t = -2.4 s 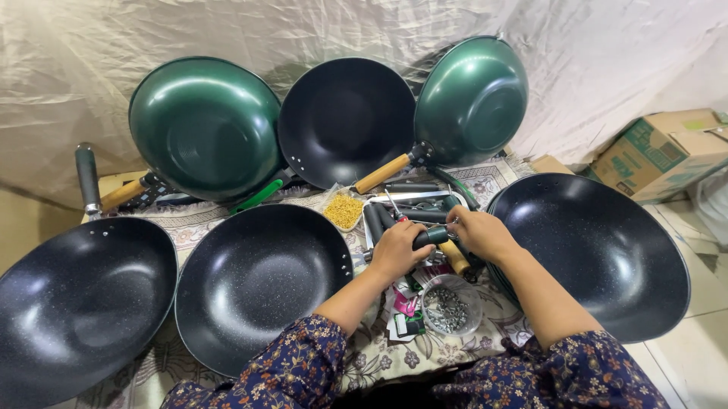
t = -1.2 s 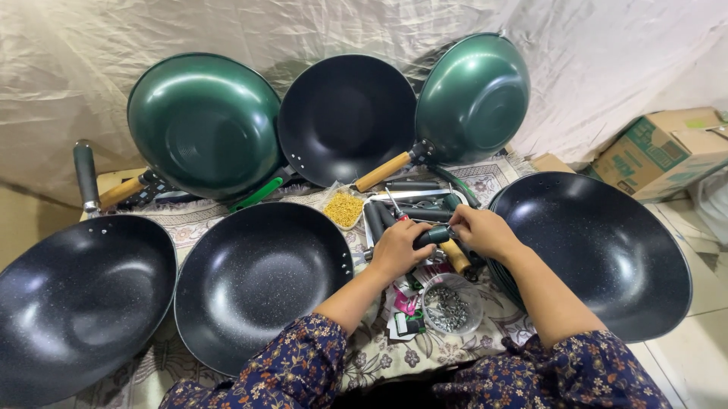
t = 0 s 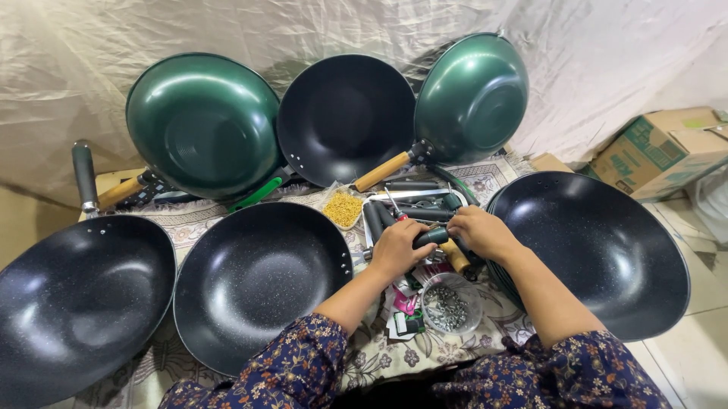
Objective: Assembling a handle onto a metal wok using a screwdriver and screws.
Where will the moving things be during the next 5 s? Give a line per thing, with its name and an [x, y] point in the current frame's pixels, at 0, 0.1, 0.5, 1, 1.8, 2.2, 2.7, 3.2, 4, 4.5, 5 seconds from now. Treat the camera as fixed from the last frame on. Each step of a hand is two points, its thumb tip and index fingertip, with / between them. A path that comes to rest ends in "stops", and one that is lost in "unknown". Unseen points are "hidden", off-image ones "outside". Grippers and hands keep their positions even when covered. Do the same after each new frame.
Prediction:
right hand: [450, 232]/[455, 233] [451, 231]/[453, 232] [456, 245]/[454, 230] [458, 240]/[456, 234] [451, 239]/[455, 230] [455, 243]/[453, 225] [457, 242]/[455, 230] [451, 240]/[453, 232] [447, 235]/[456, 234] stops

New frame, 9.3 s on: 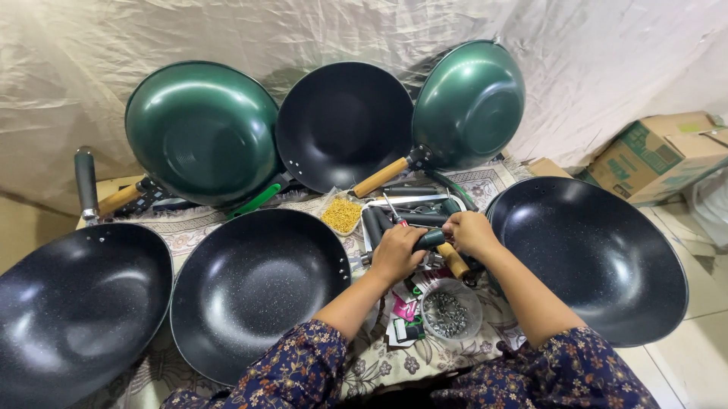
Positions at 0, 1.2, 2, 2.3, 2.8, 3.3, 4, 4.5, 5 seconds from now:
right hand: [445, 227]/[446, 234] [454, 227]/[449, 228] [454, 240]/[454, 236] [454, 243]/[455, 240] stops

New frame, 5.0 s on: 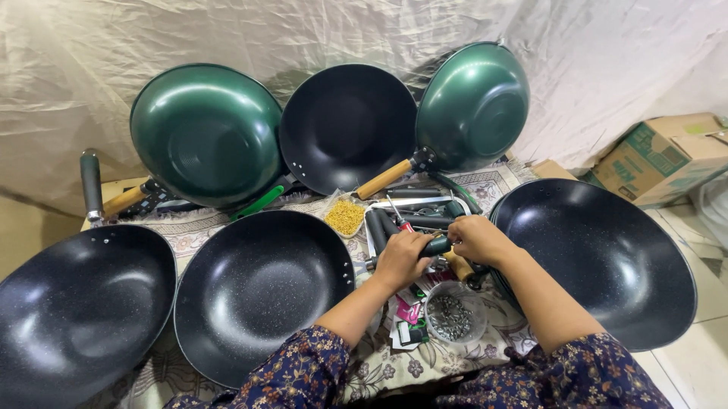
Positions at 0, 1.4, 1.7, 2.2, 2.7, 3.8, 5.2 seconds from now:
left hand: [430, 262]/[432, 237] [430, 261]/[432, 238] [434, 259]/[431, 237] [434, 258]/[431, 237] [434, 259]/[432, 237] [430, 259]/[431, 237] [385, 277]/[382, 260]
right hand: [461, 248]/[458, 245] [458, 247]/[455, 243] [454, 249]/[455, 244] [452, 246]/[459, 244] [453, 243]/[460, 245] [452, 244]/[458, 245] [430, 265]/[419, 245]

